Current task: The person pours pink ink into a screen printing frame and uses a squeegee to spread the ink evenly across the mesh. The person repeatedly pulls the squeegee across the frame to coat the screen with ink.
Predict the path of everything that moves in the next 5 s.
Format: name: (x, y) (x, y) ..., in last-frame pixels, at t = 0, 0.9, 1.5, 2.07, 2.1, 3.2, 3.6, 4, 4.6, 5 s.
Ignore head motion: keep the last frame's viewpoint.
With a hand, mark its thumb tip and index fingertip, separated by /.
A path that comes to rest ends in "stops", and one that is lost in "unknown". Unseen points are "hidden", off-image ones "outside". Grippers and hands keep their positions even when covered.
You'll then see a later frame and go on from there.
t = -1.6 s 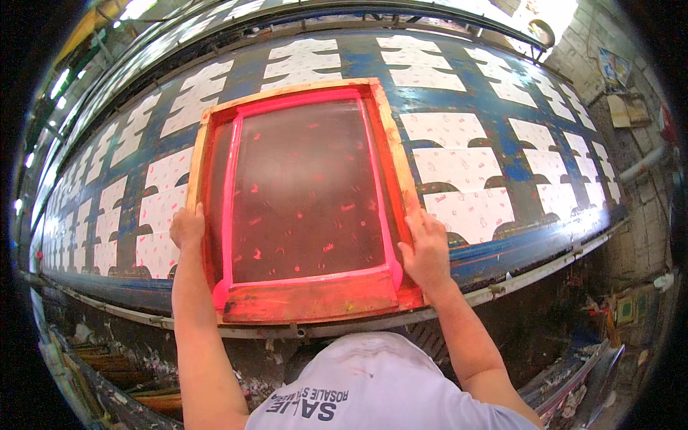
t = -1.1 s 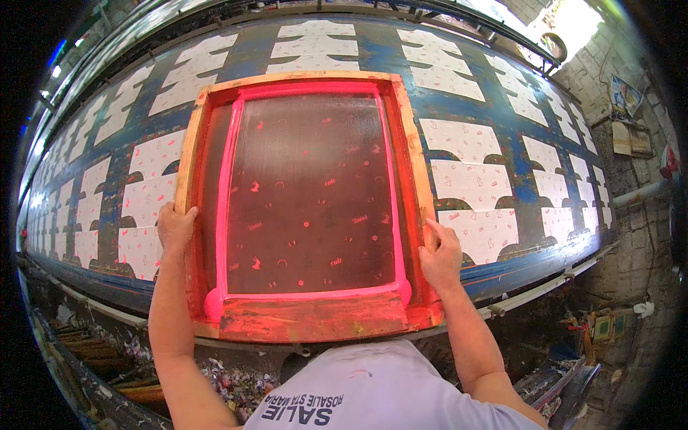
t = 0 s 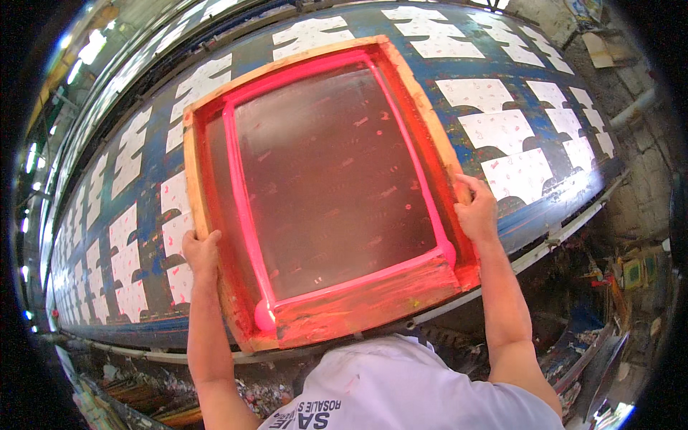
wooden screen printing frame: (325, 183) (357, 187) (360, 189) (343, 186) (342, 183) (339, 187) (346, 183) (352, 182) (362, 185) (407, 157)
ink-stained wooden squeegee: (368, 301) (399, 294) (400, 283) (373, 210) (371, 200) (323, 97) (375, 199) (401, 281) (399, 281) (432, 261)
left hand: (216, 233)/(204, 234) (247, 226)/(232, 231) (252, 215)/(239, 217) (257, 220)/(243, 223) (257, 219)/(243, 223) (249, 215)/(239, 229) (251, 212)/(240, 225) (257, 219)/(236, 218) (239, 216)/(228, 213) (254, 191)/(240, 190)
right hand: (463, 203)/(460, 176) (450, 280)/(438, 263) (420, 287)/(400, 275) (397, 219)/(373, 210) (392, 204)/(367, 196) (344, 98)/(334, 94) (388, 197)/(373, 196) (407, 299)/(399, 279) (485, 217)/(493, 188) (519, 192)/(520, 172)

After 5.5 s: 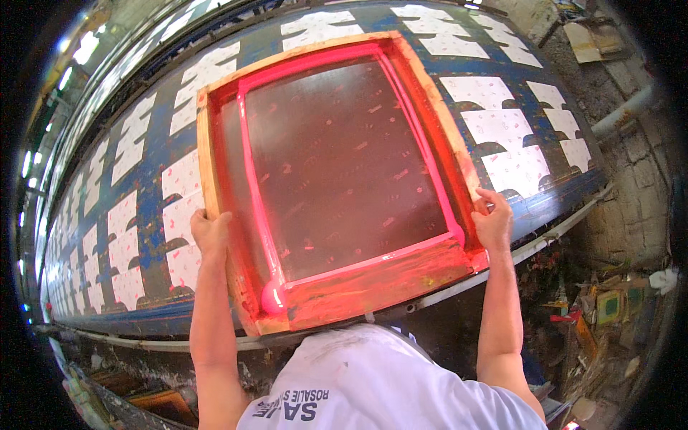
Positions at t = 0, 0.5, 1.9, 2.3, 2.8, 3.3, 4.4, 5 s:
wooden screen printing frame: (335, 174) (356, 174) (352, 182) (349, 178) (325, 174) (334, 173) (352, 171) (354, 175)
ink-stained wooden squeegee: (376, 279) (398, 279) (387, 240) (354, 122) (325, 78) (347, 106) (389, 272) (393, 269)
left hand: (225, 214)/(215, 214) (240, 214)/(228, 213) (250, 198)/(230, 192) (246, 202)/(231, 198) (249, 206)/(231, 198) (248, 202)/(232, 196) (251, 190)/(235, 202) (248, 200)/(232, 213)
right hand: (476, 214)/(478, 191) (487, 213)/(489, 191) (395, 243)/(376, 230) (361, 125)/(343, 119) (344, 66)/(328, 63) (357, 106)/(342, 104) (406, 294)/(399, 270) (479, 198)/(484, 167)

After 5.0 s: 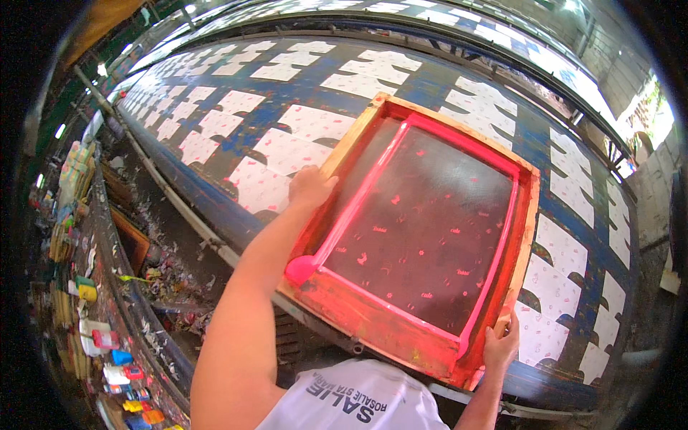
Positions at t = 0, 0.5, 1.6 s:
wooden screen printing frame: (419, 231) (434, 233) (543, 293)
ink-stained wooden squeegee: (382, 320) (377, 329) (506, 382)
left hand: (335, 180)/(316, 177) (318, 182)/(311, 177) (459, 249)/(453, 239)
right hand: (490, 331)/(515, 311) (494, 330)/(514, 311) (567, 364)/(580, 350)

